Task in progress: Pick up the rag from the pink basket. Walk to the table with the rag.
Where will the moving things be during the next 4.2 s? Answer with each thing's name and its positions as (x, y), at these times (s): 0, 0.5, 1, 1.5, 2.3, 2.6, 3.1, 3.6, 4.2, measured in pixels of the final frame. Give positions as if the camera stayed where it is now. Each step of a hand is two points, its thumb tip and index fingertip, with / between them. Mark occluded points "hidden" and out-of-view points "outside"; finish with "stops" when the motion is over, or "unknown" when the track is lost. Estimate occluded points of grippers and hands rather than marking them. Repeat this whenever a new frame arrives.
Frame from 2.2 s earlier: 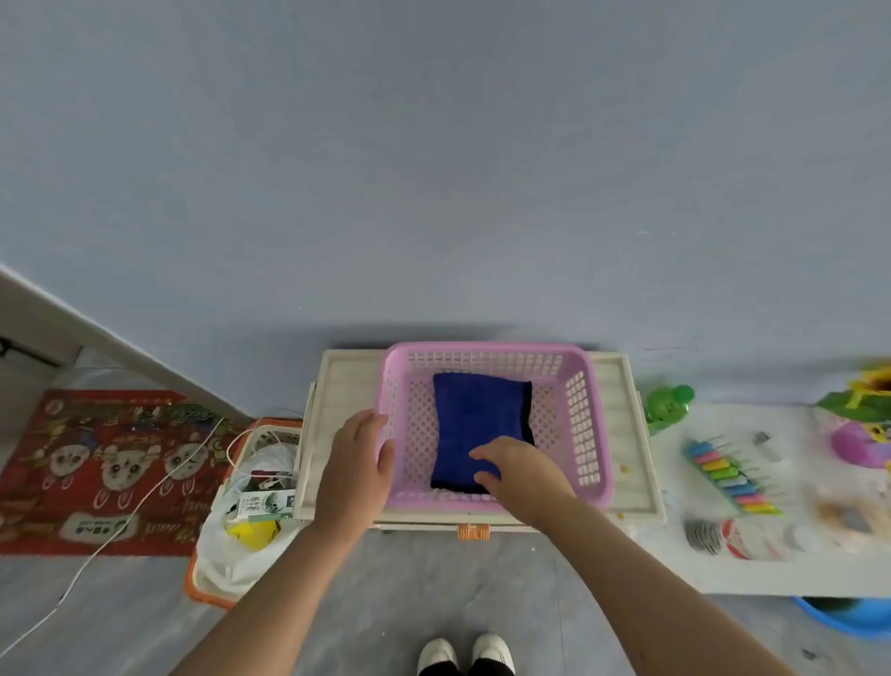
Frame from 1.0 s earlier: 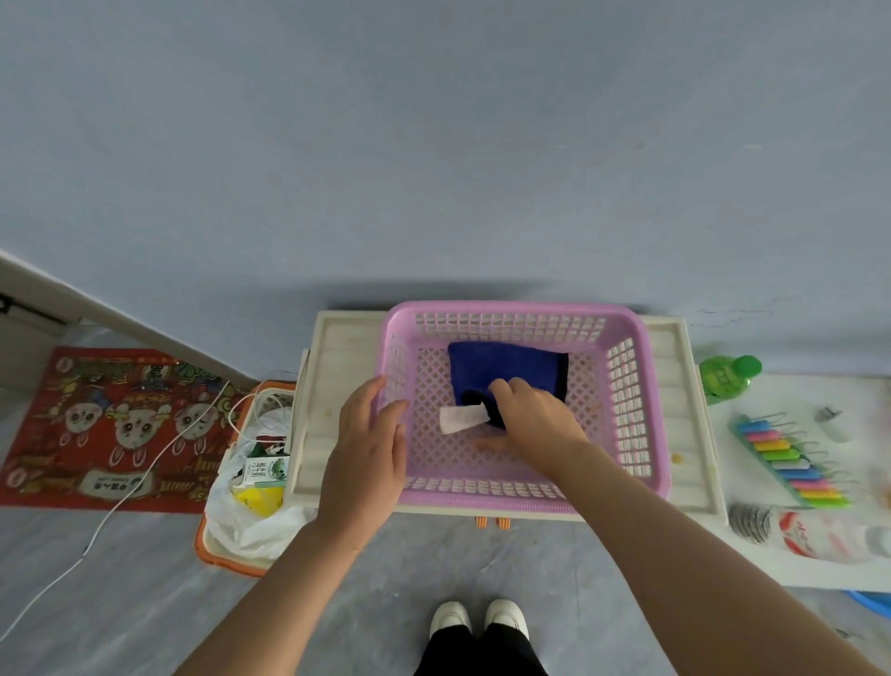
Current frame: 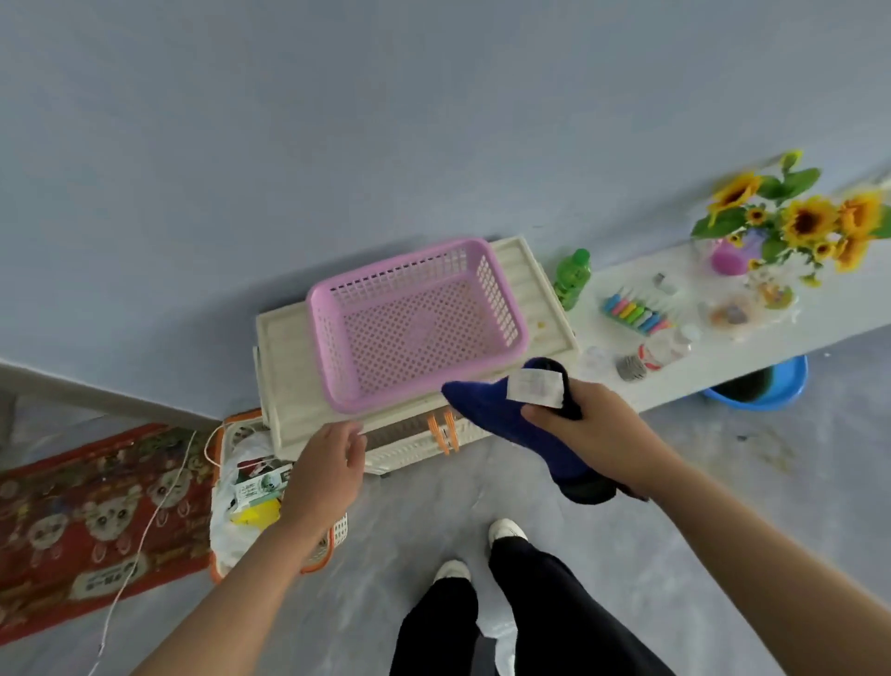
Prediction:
blue rag with black trim: (536, 426) outside outside outside outside outside outside hidden hidden
left hand: (357, 435)/(361, 428) (417, 586)/(416, 599) (543, 673)/outside outside outside outside outside outside unknown
right hand: (522, 407)/(524, 405) outside outside outside outside outside outside unknown

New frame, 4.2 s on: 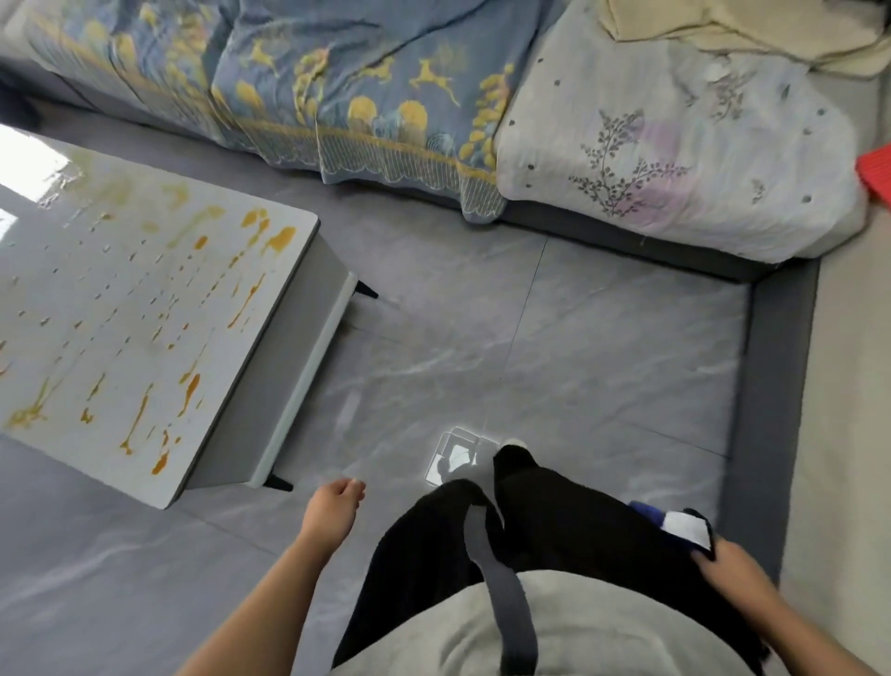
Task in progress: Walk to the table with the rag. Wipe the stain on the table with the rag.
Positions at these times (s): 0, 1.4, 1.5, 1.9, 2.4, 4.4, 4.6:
blue rag with black trim: (677, 532) (544, 103) (519, 89) (455, 61) (375, 30) (185, 225) (232, 238)
left hand: (356, 483)/(367, 498) (360, 211)/(373, 221) (359, 220)/(373, 225) (315, 197)/(329, 196) (273, 160)/(287, 159) (257, 302)/(253, 322) (258, 302)/(253, 322)
right hand: (693, 556)/(686, 552) (552, 94)/(554, 101) (526, 75)/(525, 82) (454, 52)/(452, 63) (384, 10)/(378, 23) (198, 211)/(191, 229) (250, 214)/(253, 235)

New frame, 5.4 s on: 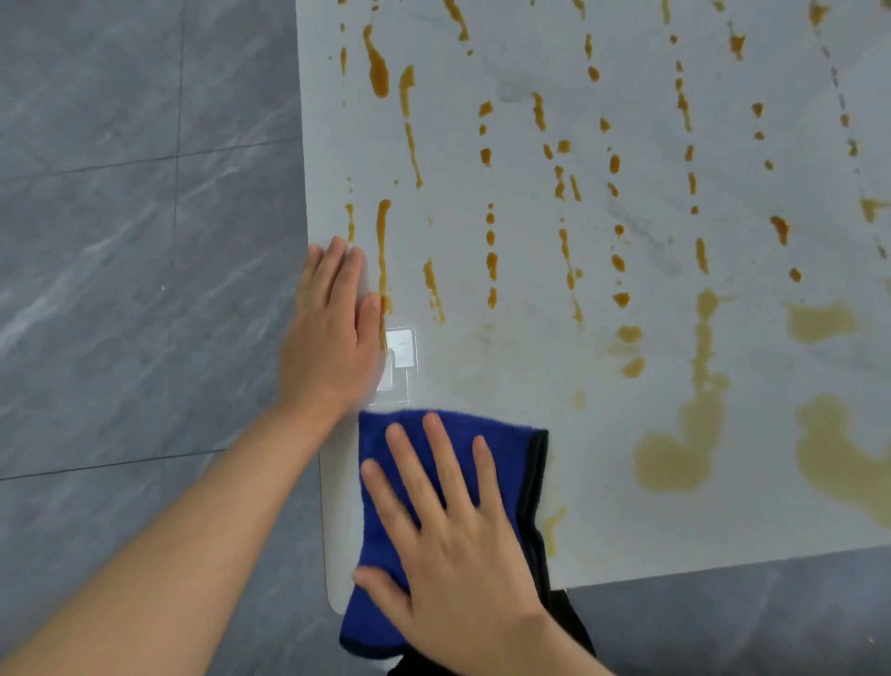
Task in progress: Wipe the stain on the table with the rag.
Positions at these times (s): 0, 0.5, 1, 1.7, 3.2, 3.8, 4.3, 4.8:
blue rag with black trim: (448, 523) (501, 461) (549, 407) (685, 441) outside outside (643, 333) (581, 341)
left hand: (369, 289)/(351, 241) (365, 289)/(350, 241) (378, 293)/(353, 246) (382, 297)/(352, 249) (367, 291)/(335, 252) (366, 294)/(335, 256) (386, 297)/(354, 252) (390, 295)/(356, 248)
right hand: (362, 564)/(382, 465) (421, 470)/(449, 387) (472, 408)/(495, 334) (588, 437)/(627, 362) (804, 323)/(845, 262) (801, 275)/(840, 218) (557, 332)/(568, 269) (492, 361)/(493, 301)

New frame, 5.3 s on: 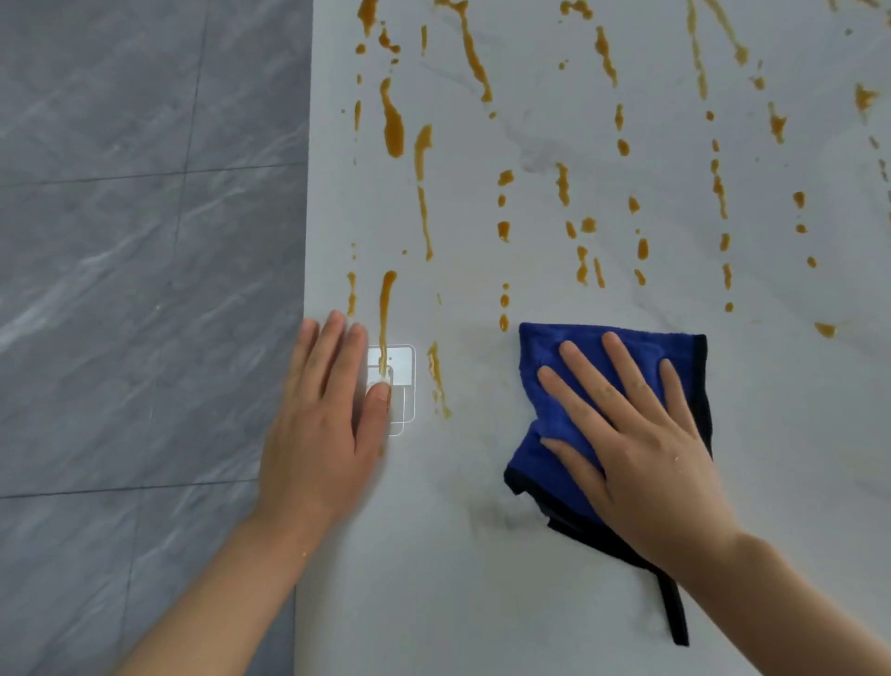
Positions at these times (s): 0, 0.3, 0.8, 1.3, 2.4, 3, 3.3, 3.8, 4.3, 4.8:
blue rag with black trim: (613, 435) (497, 465) (449, 368) (429, 315) (602, 282) (795, 267) (783, 320) (887, 339) outside outside
left hand: (383, 381)/(356, 321) (378, 380)/(361, 321) (370, 375)/(353, 316) (380, 373)/(350, 319) (403, 390)/(355, 318) (400, 391)/(354, 320) (395, 387)/(356, 317) (387, 386)/(348, 321) (389, 387)/(350, 320) (395, 383)/(351, 325)
right hand: (544, 435)/(546, 374) (433, 487)/(426, 431) (378, 374)/(370, 303) (365, 325)/(343, 268) (539, 263)/(548, 205) (726, 236)/(747, 187) (706, 295)/(716, 235) (803, 307)/(821, 250) outside outside

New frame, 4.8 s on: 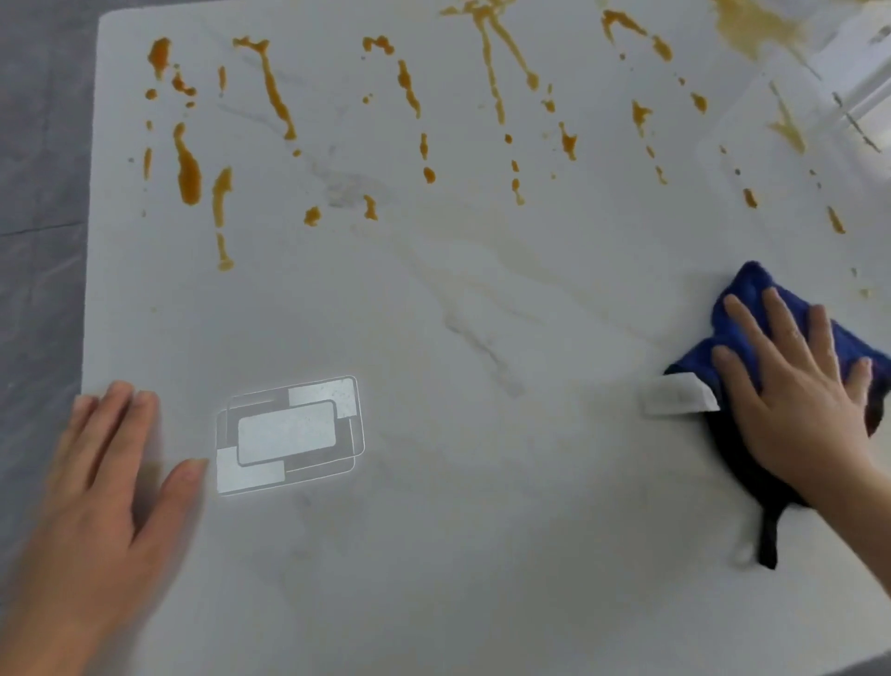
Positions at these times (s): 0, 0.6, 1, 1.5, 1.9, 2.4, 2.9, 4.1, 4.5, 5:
blue rag with black trim: (782, 383) (670, 437) (570, 391) (488, 352) (382, 336) (244, 325) (283, 254) (277, 146) (341, 145) (394, 166)
left hand: (190, 456)/(154, 393) (203, 461)/(153, 398) (185, 468)/(148, 396) (125, 255)/(76, 197) (169, 188)/(129, 142) (165, 185)/(125, 138) (164, 189)/(129, 137) (154, 189)/(117, 138) (157, 189)/(116, 137) (159, 186)/(124, 149)
right hand: (723, 350)/(730, 294) (600, 421)/(595, 357) (495, 368)/(495, 323) (410, 320)/(431, 298) (308, 299)/(339, 315) (147, 323)/(188, 298) (205, 249)/(226, 219) (203, 137)/(209, 92) (275, 133)/(288, 89) (339, 143)/(353, 102)

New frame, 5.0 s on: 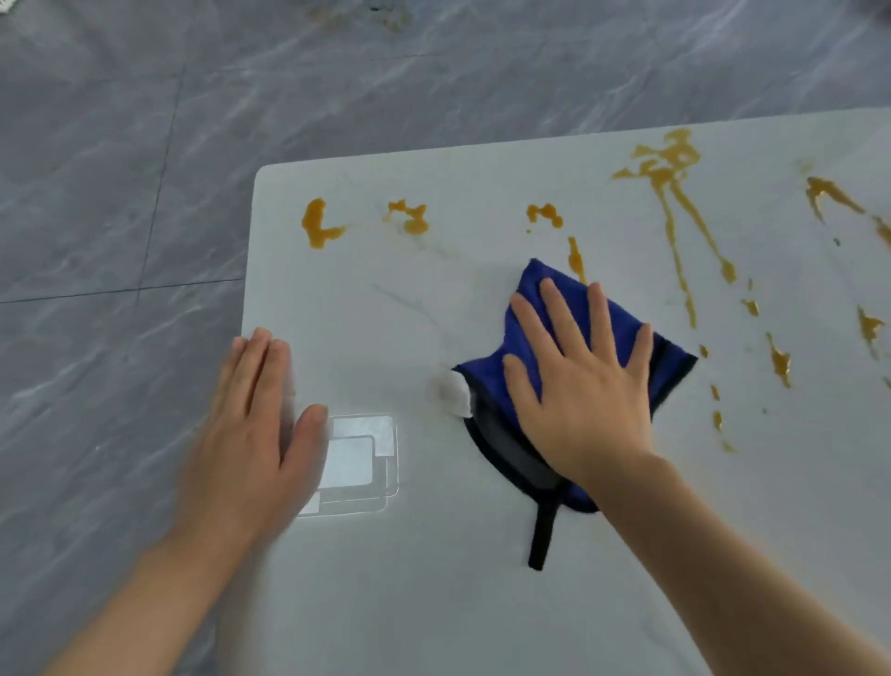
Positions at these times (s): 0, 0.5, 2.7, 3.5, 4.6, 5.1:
blue rag with black trim: (571, 382) (648, 349) (830, 308) (423, 306) (389, 276) (506, 259)
left hand: (317, 408)/(274, 334) (319, 404)/(275, 336) (296, 405)/(268, 347) (318, 406)/(277, 334) (323, 381)/(301, 355) (326, 383)/(294, 352)
right hand: (511, 352)/(521, 291) (595, 312)/(609, 259) (763, 261)/(770, 215) (340, 291)/(323, 241) (306, 267)/(300, 211) (424, 248)/(429, 195)

